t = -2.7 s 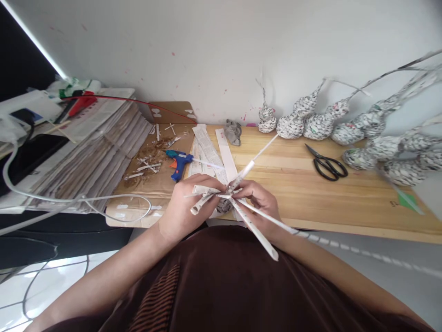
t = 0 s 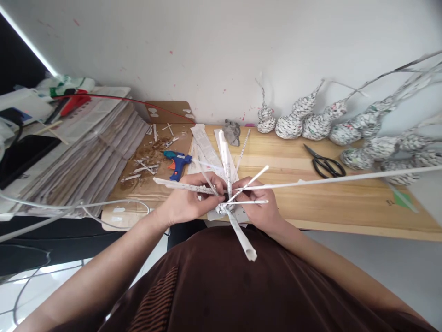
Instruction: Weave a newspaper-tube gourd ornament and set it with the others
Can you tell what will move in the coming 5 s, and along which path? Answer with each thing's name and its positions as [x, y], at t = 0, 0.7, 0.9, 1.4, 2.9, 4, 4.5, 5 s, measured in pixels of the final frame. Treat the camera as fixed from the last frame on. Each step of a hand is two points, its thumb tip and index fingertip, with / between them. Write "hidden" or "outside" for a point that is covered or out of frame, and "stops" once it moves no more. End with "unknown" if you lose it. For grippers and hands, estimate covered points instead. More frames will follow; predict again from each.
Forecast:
left hand: [224, 197]/[222, 195] [221, 194]/[222, 199] [223, 194]/[222, 199] [219, 190]/[222, 196] [225, 201]/[234, 204] [225, 202]/[225, 202] [228, 203]/[229, 208] [218, 196]/[227, 199]
right hand: [233, 191]/[232, 193] [234, 193]/[233, 196] [230, 196]/[232, 197] [230, 198]/[232, 195] [235, 189]/[239, 197] [237, 201]/[230, 205] [242, 213]/[220, 208] [234, 205]/[230, 194]

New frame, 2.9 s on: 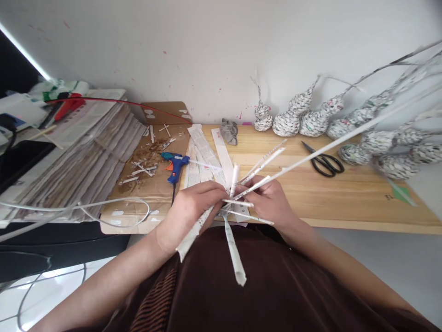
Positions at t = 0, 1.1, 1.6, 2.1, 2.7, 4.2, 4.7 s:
unfinished woven newspaper-tube gourd with spokes: [227, 202] [227, 207] [221, 209] [223, 205] [224, 203] [221, 198] [223, 199]
left hand: [223, 201]/[232, 204] [222, 202]/[222, 202] [225, 202]/[226, 208] [216, 196]/[224, 199] [217, 190]/[219, 193] [217, 186]/[219, 186] [218, 187]/[222, 191]
right hand: [232, 189]/[237, 196] [235, 200]/[228, 205] [239, 212]/[217, 208] [232, 204]/[228, 194] [231, 199]/[226, 201] [222, 194]/[219, 188] [235, 190]/[233, 188]

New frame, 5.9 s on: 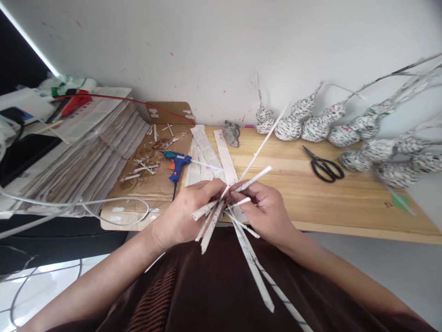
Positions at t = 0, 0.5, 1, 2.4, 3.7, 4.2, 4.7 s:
left hand: [221, 206]/[226, 202] [224, 201]/[228, 196] [223, 199]/[222, 199] [224, 200]/[233, 201] [227, 198]/[230, 202] [221, 204]/[232, 204] [225, 196]/[225, 194]
right hand: [233, 195]/[228, 195] [231, 208]/[230, 201] [234, 207]/[237, 211] [234, 206]/[230, 204] [233, 193]/[236, 194] [232, 195]/[232, 196] [229, 203]/[231, 191]

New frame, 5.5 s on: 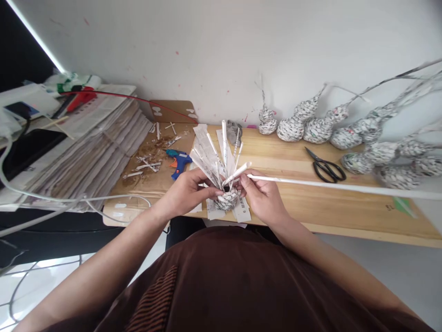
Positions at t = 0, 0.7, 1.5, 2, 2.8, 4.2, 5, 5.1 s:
left hand: [224, 192]/[224, 186] [219, 192]/[228, 192] [222, 196]/[231, 195] [226, 199]/[230, 197] [227, 190]/[227, 190] [224, 198]/[225, 204] [224, 195]/[227, 198] [223, 194]/[227, 197]
right hand: [239, 174]/[231, 181] [240, 177]/[233, 184] [240, 177]/[234, 185] [240, 178]/[235, 187] [241, 193]/[233, 196] [232, 191]/[233, 193] [240, 196]/[235, 196] [244, 189]/[239, 194]

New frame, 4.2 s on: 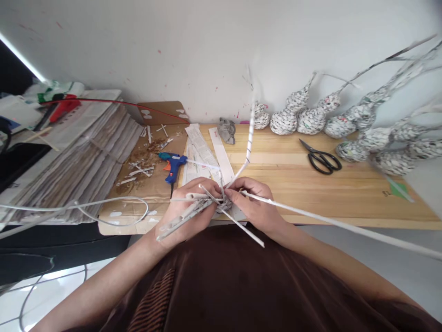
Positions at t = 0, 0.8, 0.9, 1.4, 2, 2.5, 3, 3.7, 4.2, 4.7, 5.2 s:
unfinished woven newspaper-tube gourd with spokes: [224, 201] [222, 202] [223, 202] [227, 199] [228, 199] [228, 199] [231, 200] [232, 195] [230, 197] stops
left hand: [218, 198]/[219, 204] [217, 196]/[221, 198] [216, 195]/[220, 197] [220, 191]/[223, 194] [222, 191]/[223, 193] [222, 192]/[225, 195] [225, 196]/[231, 198] [231, 207]/[240, 207] [227, 203]/[234, 204] [225, 199]/[230, 195] [225, 206]/[231, 202]
right hand: [225, 191]/[227, 193] [233, 196]/[229, 195] [237, 188]/[233, 192] [233, 192]/[229, 192] [236, 195]/[233, 193] [235, 193]/[234, 192] [235, 189]/[238, 189] [233, 188]/[240, 190] [236, 195]/[237, 198] [235, 202]/[227, 202] [236, 199]/[237, 194]

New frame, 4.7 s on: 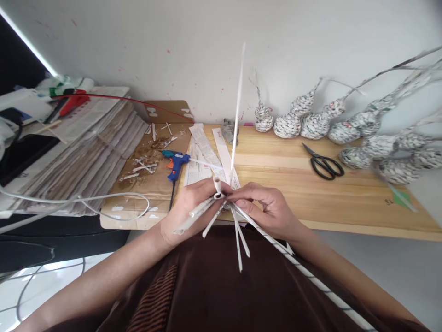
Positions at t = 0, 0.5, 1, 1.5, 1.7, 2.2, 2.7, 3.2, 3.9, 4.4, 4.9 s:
left hand: [226, 199]/[232, 195] [226, 206]/[232, 202] [227, 202]/[230, 203] [226, 198]/[227, 199] [228, 195]/[226, 196] [225, 190]/[232, 191] [228, 190]/[233, 192] [228, 186]/[231, 188] [230, 186]/[233, 189] stops
right hand: [237, 202]/[229, 201] [237, 199]/[239, 194] [237, 191]/[240, 194] [237, 203]/[231, 196] [239, 201]/[234, 194] [242, 195]/[238, 196] [242, 190]/[238, 192] [241, 193]/[243, 202] [243, 193]/[243, 193] [242, 196]/[246, 196] [249, 199]/[261, 207]

